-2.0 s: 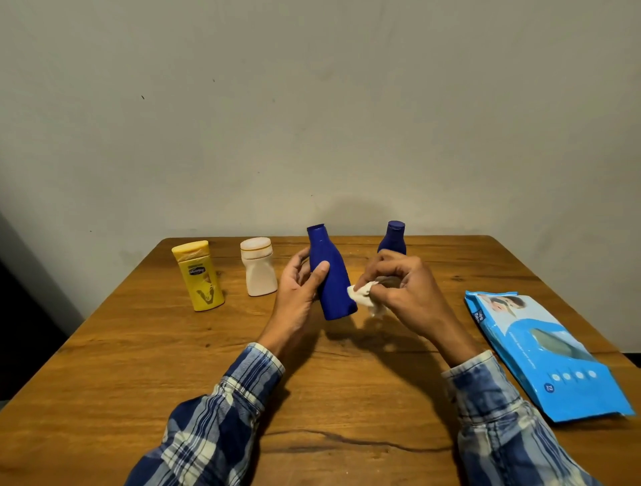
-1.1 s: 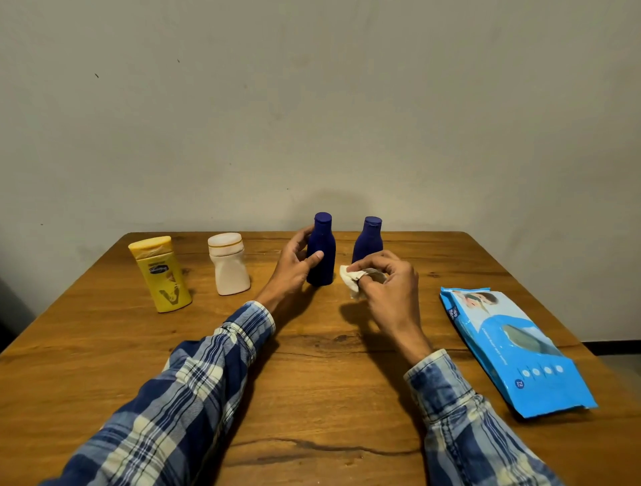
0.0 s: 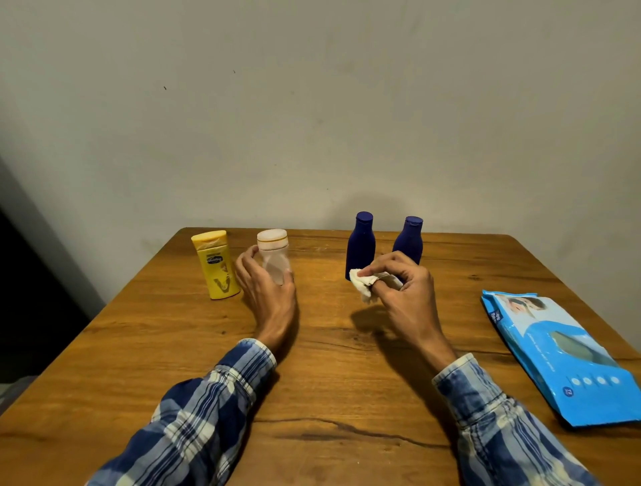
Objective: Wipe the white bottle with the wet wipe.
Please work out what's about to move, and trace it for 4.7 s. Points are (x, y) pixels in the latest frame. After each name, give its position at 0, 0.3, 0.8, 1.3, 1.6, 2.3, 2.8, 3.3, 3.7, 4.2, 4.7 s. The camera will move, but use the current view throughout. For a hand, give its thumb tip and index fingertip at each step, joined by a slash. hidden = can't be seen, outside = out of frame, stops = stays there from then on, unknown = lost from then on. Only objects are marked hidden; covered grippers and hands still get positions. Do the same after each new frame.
white bottle with orange-striped cap: (274, 256) (276, 255) (314, 266) (328, 272) (330, 275) (324, 281) (323, 283) (339, 276) (346, 286) (340, 283) (322, 271)
crumpled white wet wipe: (364, 283) (360, 283) (370, 271) (365, 265) (365, 260) (341, 268) (342, 270) (376, 252) (359, 262) (323, 286) (340, 246)
left hand: (290, 272)/(256, 248) (287, 266)/(263, 248) (321, 276)/(304, 252) (336, 286)/(316, 250) (339, 289)/(319, 252) (336, 292)/(331, 257) (335, 293)/(333, 259) (347, 292)/(329, 252) (348, 299)/(326, 254) (344, 303)/(330, 267) (330, 281)/(309, 245)
right hand: (373, 281)/(363, 273) (370, 282)/(361, 274) (375, 272)/(371, 260) (373, 265)/(370, 250) (374, 262)/(371, 243) (353, 277)/(344, 256) (359, 273)/(351, 254) (386, 259)/(379, 235) (366, 270)/(360, 252) (338, 296)/(326, 271) (351, 246)/(342, 228)

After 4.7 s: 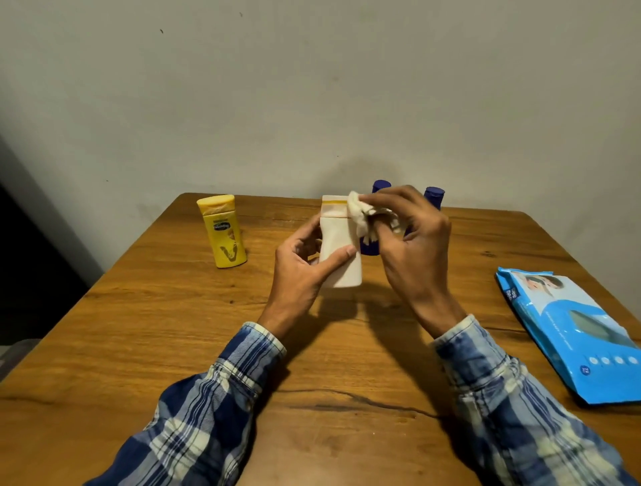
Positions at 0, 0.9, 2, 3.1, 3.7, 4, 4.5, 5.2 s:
white bottle with orange-striped cap: (340, 241) (306, 220) (294, 222) (317, 234) (325, 241) (327, 244) (327, 241) (323, 236)
crumpled white wet wipe: (362, 214) (304, 244) (304, 244) (330, 226) (333, 219) (331, 229) (350, 214) (378, 195)
left hand: (348, 252)/(325, 214) (289, 215)/(303, 197) (285, 213)/(313, 215) (309, 223)/(317, 217) (335, 236)/(325, 209) (337, 242)/(325, 214) (344, 251)/(331, 217) (333, 239)/(316, 205)
right hand: (373, 215)/(365, 195) (314, 245)/(303, 225) (307, 249)/(302, 232) (340, 228)/(331, 210) (345, 224)/(340, 205) (354, 222)/(348, 214) (363, 214)/(348, 199) (384, 199)/(373, 185)

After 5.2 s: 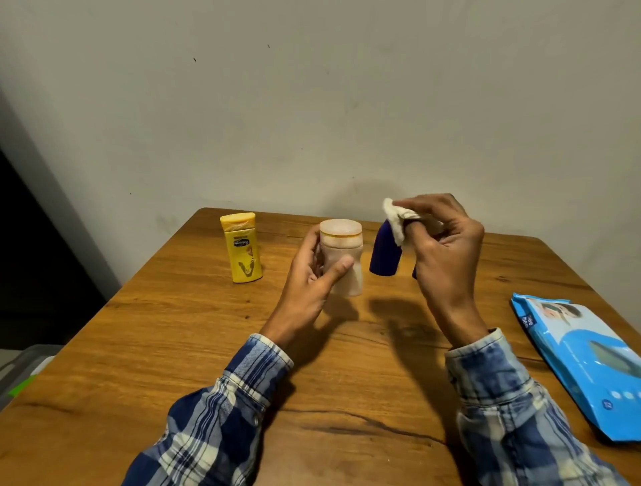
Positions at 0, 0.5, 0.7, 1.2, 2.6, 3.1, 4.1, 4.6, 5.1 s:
white bottle with orange-striped cap: (342, 257) (330, 272) (331, 269) (329, 274) (323, 266) (323, 265) (303, 260) (304, 256) (305, 253)
crumpled white wet wipe: (398, 218) (332, 263) (352, 247) (327, 251) (337, 271) (340, 275) (319, 287) (328, 273) (366, 249)
left hand: (351, 259)/(336, 226) (318, 232)/(362, 244) (310, 229)/(348, 238) (313, 238)/(344, 246) (305, 229)/(324, 238) (300, 231)/(332, 242) (278, 231)/(326, 239) (281, 231)/(309, 236) (295, 237)/(307, 234)
right hand: (403, 223)/(393, 209) (339, 264)/(332, 256) (360, 248)/(352, 235) (335, 265)/(328, 246) (352, 263)/(337, 253) (347, 271)/(334, 262) (327, 289)/(310, 277) (332, 274)/(333, 260) (364, 250)/(368, 241)

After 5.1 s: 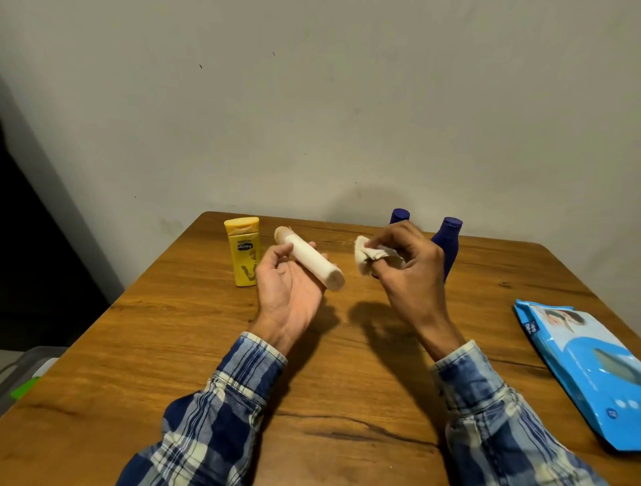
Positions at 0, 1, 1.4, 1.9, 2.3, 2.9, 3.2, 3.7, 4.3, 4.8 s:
white bottle with orange-striped cap: (309, 258) (328, 258) (338, 265) (355, 275) hidden hidden (312, 245) (309, 244) (339, 249) (337, 243)
crumpled white wet wipe: (369, 255) (361, 257) (364, 243) (357, 236) (335, 259) (343, 249) (330, 264) (329, 260) (348, 253) (342, 263)
left hand: (299, 241)/(310, 239) (320, 246)/(324, 225) (332, 246)/(342, 222) (320, 238)/(353, 229) (301, 239)/(335, 221) (317, 246)/(323, 218) (299, 231)/(324, 227) (298, 236)/(312, 227) (334, 248)/(322, 230) (316, 252)/(307, 233)
right hand: (367, 255)/(371, 246) (354, 260)/(358, 248) (358, 246)/(367, 225) (358, 251)/(362, 236) (330, 274)/(331, 256) (347, 263)/(349, 247) (339, 273)/(340, 259) (338, 267)/(341, 252) (355, 256)/(361, 242) (347, 270)/(351, 258)

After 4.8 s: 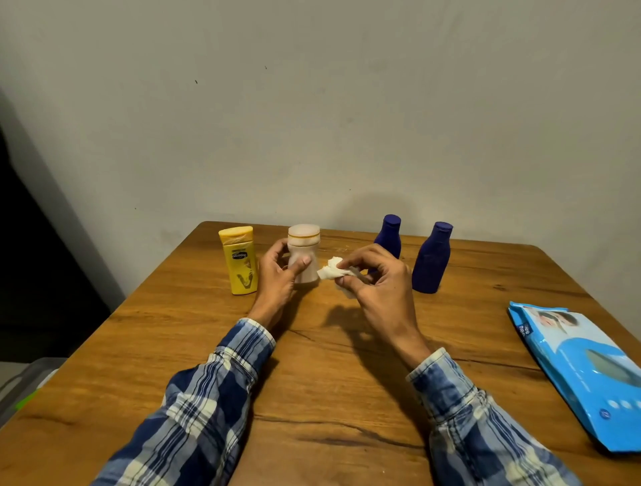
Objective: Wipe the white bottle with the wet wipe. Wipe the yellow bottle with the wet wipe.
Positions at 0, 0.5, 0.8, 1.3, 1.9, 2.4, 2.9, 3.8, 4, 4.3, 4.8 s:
white bottle with orange-striped cap: (303, 253) (304, 251) (288, 251) stops
yellow lotion bottle: (239, 261) (239, 261) (239, 261) (239, 261) (245, 261) (309, 282) (323, 288) (313, 283) stops
crumpled white wet wipe: (334, 270) (331, 274) (333, 273) (331, 271) (322, 279) (338, 254) (327, 253) (343, 245) (297, 277) (315, 260) (309, 271)
left hand: (309, 259)/(300, 241) (308, 261)/(301, 244) (311, 270)/(285, 236) (249, 256)/(226, 254) (250, 267)/(235, 251) (312, 282)/(305, 259) (312, 271)/(330, 263) (279, 263)/(327, 257) (279, 265)/(325, 256) (281, 264)/(327, 255) (279, 262)/(322, 256)
right hand: (338, 276)/(341, 264) (336, 281)/(338, 269) (336, 281)/(340, 268) (334, 280)/(338, 267) (327, 287)/(328, 273) (342, 264)/(345, 246) (330, 274)/(327, 255) (347, 259)/(347, 241) (310, 291)/(303, 274) (326, 280)/(318, 261) (320, 281)/(315, 265)

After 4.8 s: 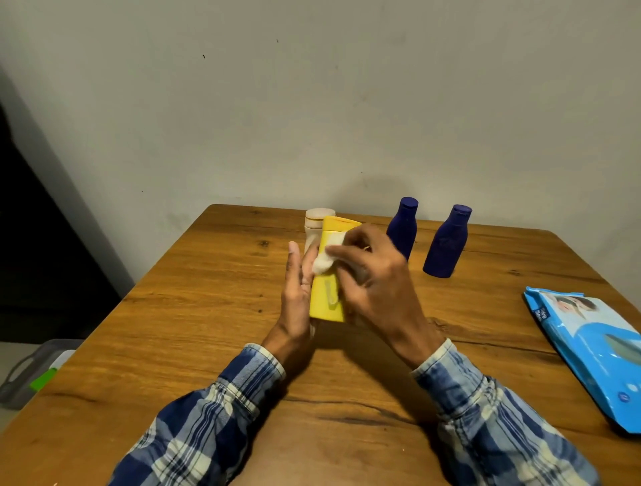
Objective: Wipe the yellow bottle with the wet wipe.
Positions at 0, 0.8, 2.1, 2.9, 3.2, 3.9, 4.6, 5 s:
yellow lotion bottle: (332, 271) (316, 258) (339, 270) (329, 265) (319, 260) (334, 272) (333, 264) (325, 256)
crumpled white wet wipe: (329, 253) (320, 272) (352, 237) (333, 263) (329, 247) (347, 244) (390, 225) (347, 232)
left hand: (298, 243)/(340, 239) (299, 247)/(330, 248) (324, 254)/(350, 255) (318, 251)/(344, 252) (304, 245)/(336, 244) (323, 254)/(351, 260) (349, 265)/(344, 244) (325, 275)/(332, 242)
right hand: (340, 263)/(335, 247) (326, 285)/(320, 270) (356, 248)/(354, 231) (348, 254)/(348, 233) (336, 267)/(329, 240) (340, 255)/(345, 238) (387, 219)/(393, 208) (364, 248)/(346, 227)

